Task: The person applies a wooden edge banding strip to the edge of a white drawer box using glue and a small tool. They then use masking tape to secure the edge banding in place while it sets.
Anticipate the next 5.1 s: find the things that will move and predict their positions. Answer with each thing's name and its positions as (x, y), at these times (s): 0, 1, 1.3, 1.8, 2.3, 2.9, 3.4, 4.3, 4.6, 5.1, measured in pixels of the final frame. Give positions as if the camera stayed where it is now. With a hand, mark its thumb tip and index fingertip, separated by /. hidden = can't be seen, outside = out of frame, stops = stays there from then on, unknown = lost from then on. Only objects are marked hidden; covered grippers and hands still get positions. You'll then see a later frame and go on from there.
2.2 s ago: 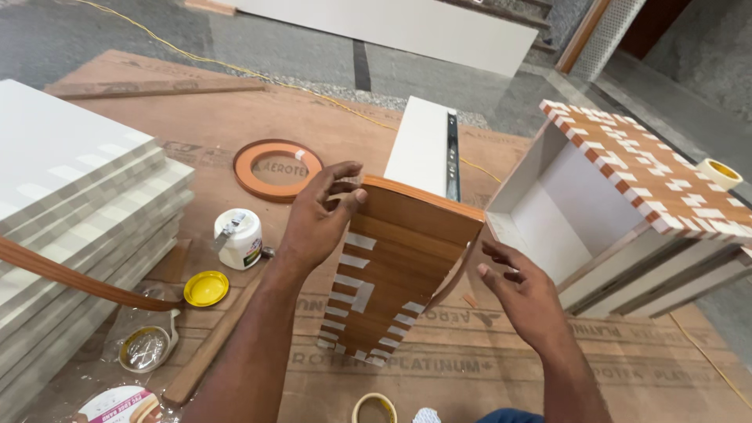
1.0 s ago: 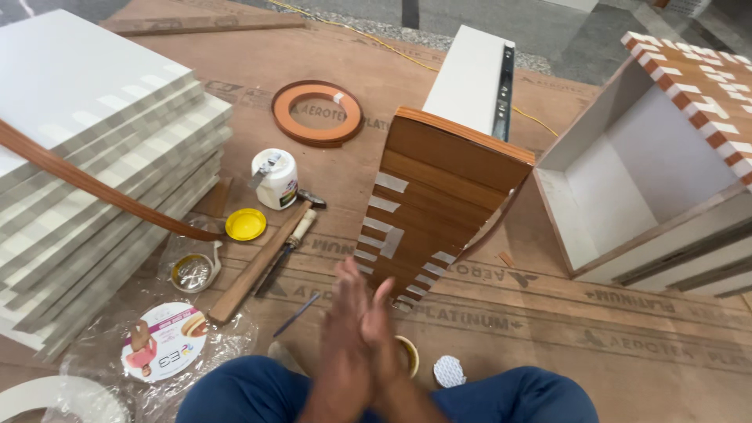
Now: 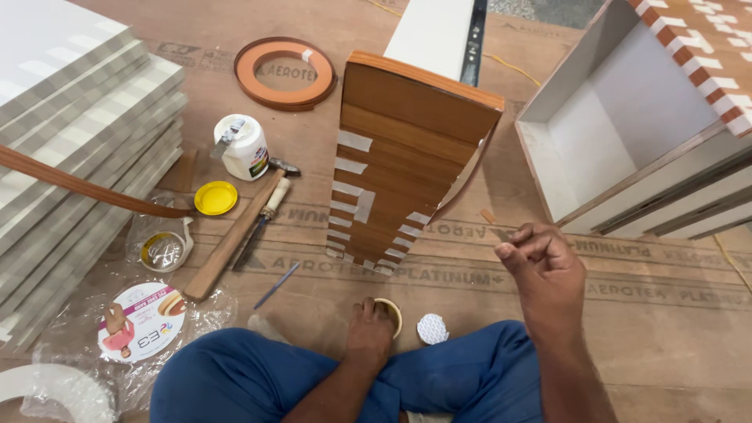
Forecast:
white drawer box with wood-grain front: (414, 118) (424, 115) (454, 116) (492, 124) (491, 121) (487, 126) (473, 147) (496, 114) stops
masking tape roll with yellow core: (384, 317) (288, 160) (369, 200) (470, 235) (468, 220) (401, 175) (496, 234) (578, 162) (562, 154) (556, 140)
left hand: (386, 332)/(385, 323) (358, 185)/(330, 153) (412, 218)/(386, 191) (468, 253)/(438, 222) (459, 241)/(444, 217) (395, 226)/(395, 211) (446, 271)/(447, 248) (542, 215)/(530, 201) (540, 199)/(529, 184) (550, 184)/(532, 173)
right hand: (500, 245)/(513, 248) (354, 194)/(428, 149) (408, 207)/(507, 160) (489, 177)/(575, 135) (511, 155)/(543, 124) (468, 207)/(568, 189) (506, 239)/(590, 207) (609, 220)/(616, 220) (607, 217)/(619, 234) (608, 216)/(619, 231)

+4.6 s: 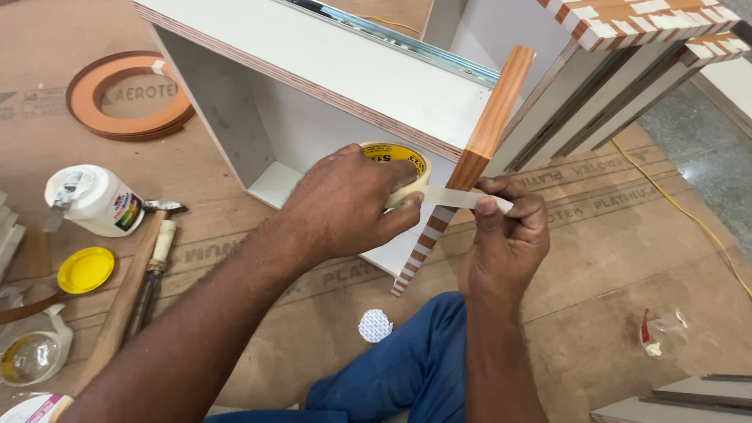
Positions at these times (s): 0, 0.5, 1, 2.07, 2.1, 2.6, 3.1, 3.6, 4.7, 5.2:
white drawer box with wood-grain front: (347, 118) (347, 118) (347, 118) (336, 103) (336, 104) (336, 106) (352, 98) (334, 105) (300, 106) (318, 121)
masking tape roll with yellow core: (394, 173) (395, 155) (391, 154) (392, 153) (392, 154) (393, 155) (408, 151) (407, 147) hidden (320, 222)
left hand: (415, 202)/(405, 183) (422, 181)/(406, 169) (422, 176)/(409, 161) (420, 174)/(406, 168) (420, 175)/(406, 167) (422, 175)/(407, 165) (433, 167)/(419, 157) (448, 163)/(407, 171) (422, 173)/(409, 188) (335, 217)/(327, 226)
right hand: (488, 201)/(505, 214) (490, 198)/(505, 209) (476, 182)/(485, 187) (461, 206)/(492, 129) (462, 206)/(492, 129) (475, 181)/(489, 132) (433, 197)/(493, 169) (435, 180)/(475, 161) (455, 165)/(486, 180) (430, 174)/(499, 154)

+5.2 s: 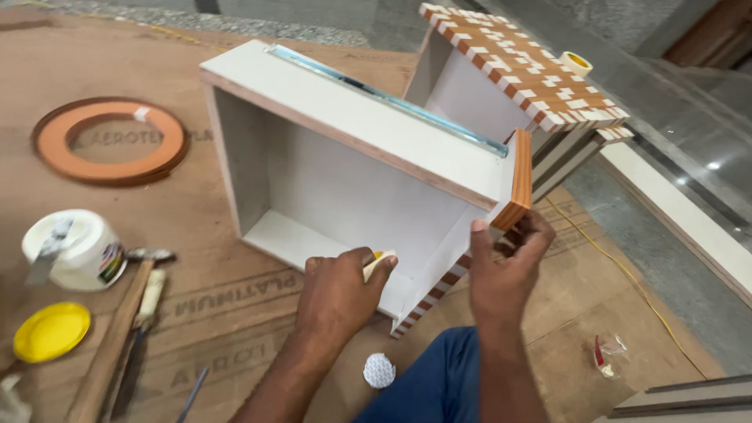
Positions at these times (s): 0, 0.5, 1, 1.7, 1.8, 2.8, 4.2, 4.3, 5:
white drawer box with wood-grain front: (370, 182) (379, 202) (379, 175) (379, 175) (379, 175) (379, 175) (394, 175) (392, 173) (396, 192)
masking tape roll with yellow core: (376, 266) (417, 330) (498, 278) (460, 189) (459, 189) (486, 199) (489, 195) (488, 195) (547, 245)
left hand: (396, 260)/(378, 270) (424, 325)/(410, 315) (508, 330)/(478, 298) (481, 205)/(444, 216) (479, 206)/(441, 220) (486, 210)/(445, 224) (476, 208)/(432, 221) (474, 207)/(431, 217) (481, 188)/(485, 164)
right hand: (471, 222)/(521, 207) (499, 222)/(500, 191) (510, 285)/(509, 255) (530, 229)/(542, 241) (531, 229)/(542, 240) (517, 218)/(516, 208) (522, 207)/(516, 209) (519, 207)/(513, 209) (517, 211)/(511, 213)

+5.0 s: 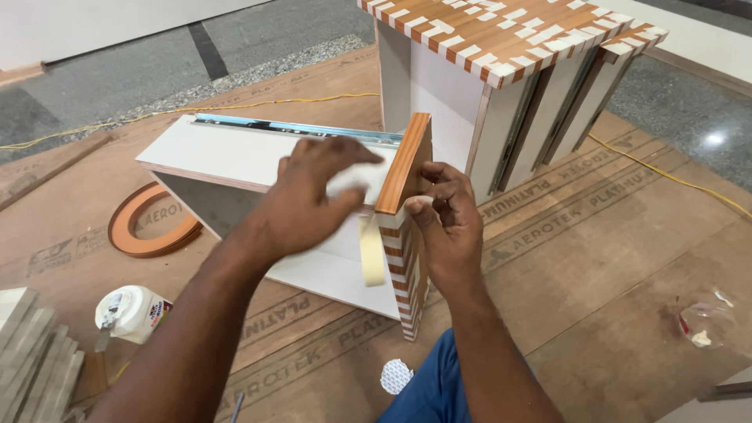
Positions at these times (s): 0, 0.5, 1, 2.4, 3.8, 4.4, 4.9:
white drawer box with wood-grain front: (311, 206) (304, 206) (300, 210) (289, 199) (302, 192) (308, 196) (319, 197)
masking tape roll with yellow core: (371, 251) (371, 251) (371, 251) (300, 225) hidden (303, 274) (344, 230)
left hand: (365, 189)/(378, 157) (398, 129)/(394, 137) (389, 129)/(391, 134) (340, 213)/(327, 226) (369, 211)/(354, 237) (365, 258)/(336, 257) (410, 224)/(366, 215)
right hand: (415, 201)/(420, 201) (401, 209)/(412, 211) (409, 196)/(430, 163) (392, 228)/(379, 178) (426, 210)/(386, 190) (425, 219)/(399, 181) (432, 214)/(444, 172)

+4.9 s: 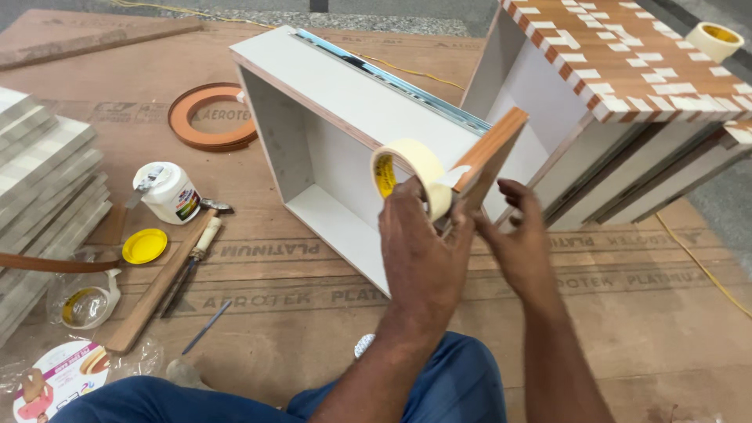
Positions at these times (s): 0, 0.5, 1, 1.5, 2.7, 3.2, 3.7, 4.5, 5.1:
white drawer box with wood-grain front: (376, 153) (388, 139) (372, 171) (342, 192) (296, 209) (297, 217) (296, 210) (297, 208) (297, 204)
masking tape roll with yellow core: (410, 180) (380, 204) (392, 239) (271, 238) (241, 249) (200, 177) (209, 181) (153, 168) (202, 256)
left hand: (462, 209)/(426, 180) (457, 228)/(400, 199) (429, 262)/(400, 234) (301, 281)/(288, 221) (268, 280)/(254, 232) (209, 211)/(213, 181) (224, 218)/(224, 194) (224, 215)/(216, 198) (243, 265)/(226, 235)
right hand: (476, 214)/(504, 181) (485, 198)/(525, 157) (462, 218)/(464, 186) (392, 271)/(403, 218) (246, 226)/(225, 183) (244, 220)/(226, 184) (288, 235)/(245, 197) (379, 199)/(365, 179) (388, 192)/(383, 177)

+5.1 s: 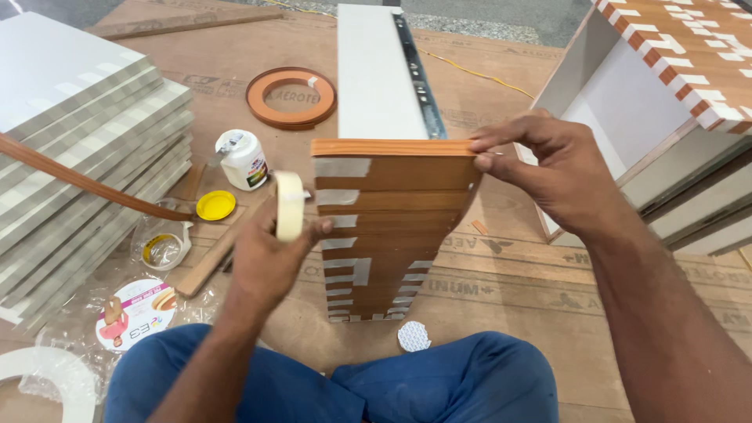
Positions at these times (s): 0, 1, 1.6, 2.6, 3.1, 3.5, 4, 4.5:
white drawer box with wood-grain front: (385, 167) (365, 156) (356, 161) (356, 161) (356, 161) (360, 153) (358, 165) (347, 170)
masking tape roll with yellow core: (288, 206) (247, 205) (317, 285) (275, 188) (278, 203) (282, 202) (284, 193) (364, 320)
left hand: (329, 216)/(315, 188) (281, 211)/(276, 202) (322, 316)/(329, 310) (282, 182)/(304, 202) (293, 188)/(308, 229) (298, 186)/(314, 225) (307, 182)/(316, 227) (375, 285)/(383, 319)
right hand: (484, 162)/(480, 145) (463, 156)/(455, 142) (432, 259)/(426, 282) (298, 117)/(317, 118) (306, 127)/(328, 142) (307, 130)/(322, 127) (302, 174)/(323, 132) (297, 195)/(307, 133)

